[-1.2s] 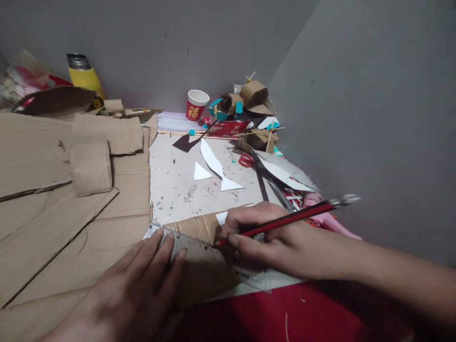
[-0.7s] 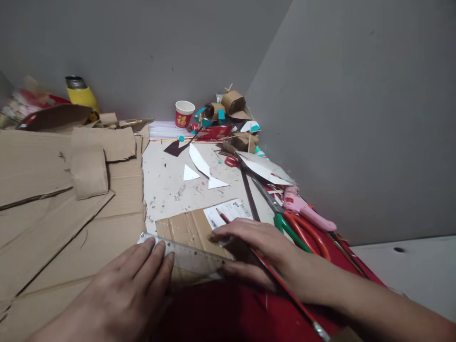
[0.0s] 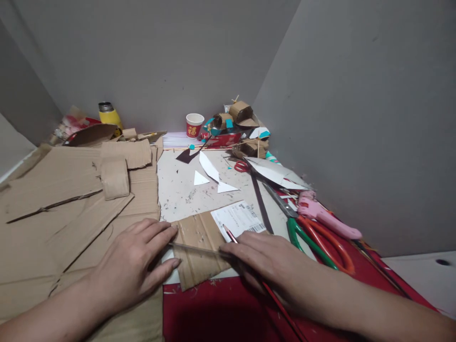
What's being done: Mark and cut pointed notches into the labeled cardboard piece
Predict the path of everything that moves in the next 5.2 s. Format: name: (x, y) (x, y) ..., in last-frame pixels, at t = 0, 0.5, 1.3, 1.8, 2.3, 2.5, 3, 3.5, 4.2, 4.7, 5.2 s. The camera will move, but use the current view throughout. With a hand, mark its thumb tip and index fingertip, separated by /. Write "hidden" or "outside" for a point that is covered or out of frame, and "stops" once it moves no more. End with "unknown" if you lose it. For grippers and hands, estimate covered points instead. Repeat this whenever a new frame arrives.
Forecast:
red pencil: (265, 287) (275, 219) (278, 232) (279, 238) (281, 231) (279, 225) (297, 219) (306, 240) (256, 251) (268, 241) (262, 239)
clear plastic ruler: (207, 253) (225, 183) (215, 213) (207, 223) (224, 216) (218, 194) (232, 180) (235, 180) (203, 224) (190, 233) (202, 235)
cardboard piece with white shipping label: (217, 240) (217, 240) (235, 273) (245, 294) (246, 281) (233, 264) (208, 257) stops
left hand: (171, 257)/(178, 231) (169, 246)/(169, 210) (175, 250)/(177, 235) (183, 276)/(189, 258) (187, 261)/(186, 235) (187, 253)/(182, 228) (170, 222)/(164, 201) (156, 210)/(150, 195) (175, 203)/(168, 187) (175, 185)/(169, 178) (184, 186)/(176, 184)
right hand: (247, 263)/(221, 255) (246, 200)/(245, 204) (238, 220)/(243, 228) (237, 228)/(233, 242) (232, 221)/(241, 229) (235, 208)/(241, 218) (250, 197)/(252, 207) (253, 208)/(251, 213) (232, 255)/(218, 229) (239, 231)/(229, 217) (235, 219)/(221, 218)

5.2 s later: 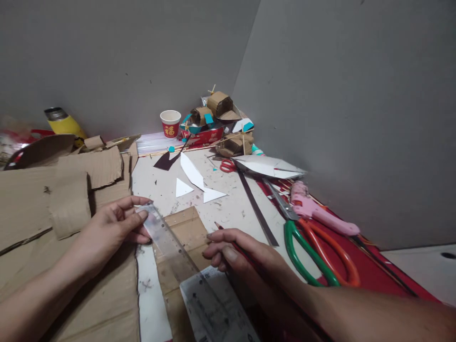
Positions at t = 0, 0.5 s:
left hand: (157, 212)/(152, 204) (154, 226)/(155, 209)

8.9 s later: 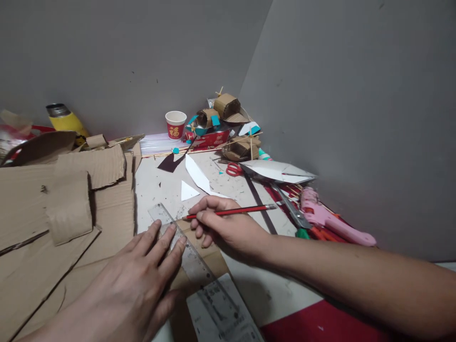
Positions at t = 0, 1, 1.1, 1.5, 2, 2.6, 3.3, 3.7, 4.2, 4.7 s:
red pencil: (229, 212) (222, 220) (222, 221) (227, 224) (236, 231) (247, 233) (243, 207) (234, 206) (223, 211) (220, 209)
left hand: (174, 288)/(187, 247) (172, 286)/(186, 245) (174, 286)/(188, 246) (172, 285)/(187, 245) (177, 284)/(189, 242) (179, 287)/(189, 246) (177, 288)/(183, 249) (177, 287)/(182, 248) (178, 284)/(183, 240) (181, 286)/(185, 235)
right hand: (194, 218)/(191, 215) (190, 224)/(184, 227) (191, 224)/(185, 228) (195, 231)/(197, 239) (207, 240)/(210, 248) (214, 248)/(216, 258) (198, 218)/(196, 214) (192, 219)/(199, 221) (186, 219)/(192, 223) (186, 217)/(189, 219)

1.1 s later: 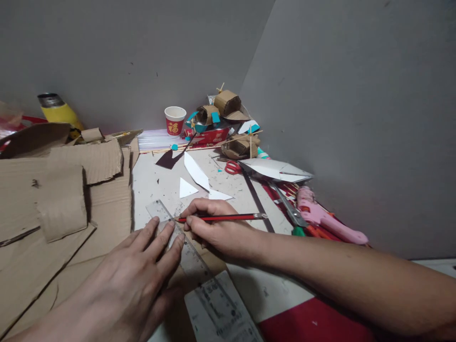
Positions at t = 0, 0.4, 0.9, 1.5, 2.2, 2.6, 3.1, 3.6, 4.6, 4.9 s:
red pencil: (221, 219) (226, 221) (235, 229) (247, 230) (243, 204) (234, 204) (223, 208) (219, 207) stops
left hand: (171, 284)/(185, 244) (169, 283)/(185, 242) (175, 282)/(187, 240) (177, 285)/(186, 243) (174, 286)/(181, 247) (174, 285)/(179, 246) (175, 282)/(180, 238) (178, 284)/(183, 232) stops
right hand: (189, 221)/(183, 225) (193, 228)/(195, 236) (205, 238)/(209, 245) (213, 245)/(215, 255) (197, 215)/(195, 211) (191, 216)/(198, 219) (184, 216)/(190, 220) (185, 214)/(187, 216) (185, 217)/(186, 222) (187, 219)/(194, 226)

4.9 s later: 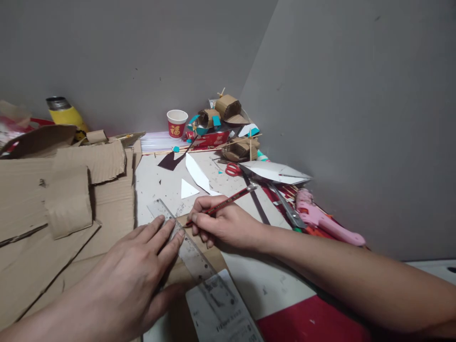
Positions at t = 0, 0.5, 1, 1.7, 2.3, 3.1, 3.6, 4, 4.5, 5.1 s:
red pencil: (219, 206) (223, 208) (223, 209) (224, 207) (246, 199) (250, 201) (249, 207) (241, 215) (237, 237) (268, 179)
clear plastic ruler: (199, 266) (200, 267) (200, 267) (200, 268) (194, 281) (197, 281) (188, 264) (185, 254) (187, 258) (196, 226)
left hand: (181, 279)/(187, 230) (181, 285)/(186, 233) (183, 282)/(185, 233) (184, 282)/(185, 234) (180, 280)/(179, 248) (174, 271)/(181, 251) (171, 271)/(166, 259) (164, 275)/(166, 264) (170, 254)/(177, 262) (162, 220)/(166, 208)
right hand: (188, 218)/(195, 225) (193, 227)/(201, 229) (200, 233)/(203, 237) (203, 231)/(207, 233) (202, 190)/(196, 200) (206, 188)/(197, 190) (207, 190)/(196, 192) (204, 199)/(195, 197) (194, 227)/(188, 229) (228, 158)/(229, 163)

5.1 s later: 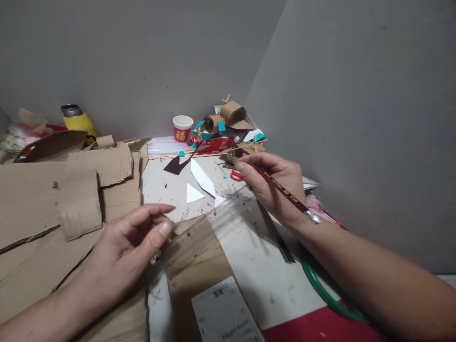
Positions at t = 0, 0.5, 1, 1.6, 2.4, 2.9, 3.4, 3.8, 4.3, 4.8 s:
red pencil: (276, 185) (279, 179) (264, 185) (258, 190) (256, 192) (253, 195) (251, 198) (234, 210) stops
clear plastic ruler: (203, 231) (180, 211) (171, 200) (166, 201) (167, 213) (165, 228) (167, 234) (167, 237) (185, 259) (188, 258)
left hand: (170, 223)/(173, 212) (174, 223)/(170, 210) (166, 217)/(156, 211) (166, 213)/(152, 210) (168, 224)/(158, 204) (170, 230)/(163, 208) (168, 230)/(166, 211) (170, 239)/(167, 210) (181, 250)/(187, 226) (190, 268)/(180, 219)
right hand: (235, 163)/(236, 168) (243, 156)/(235, 159) (229, 168)/(222, 169) (223, 175)/(215, 174) (221, 177)/(214, 177) (218, 179)/(212, 180) (213, 184)/(205, 183) (201, 211)/(188, 218) (199, 220)/(194, 218) (199, 219)/(197, 217)

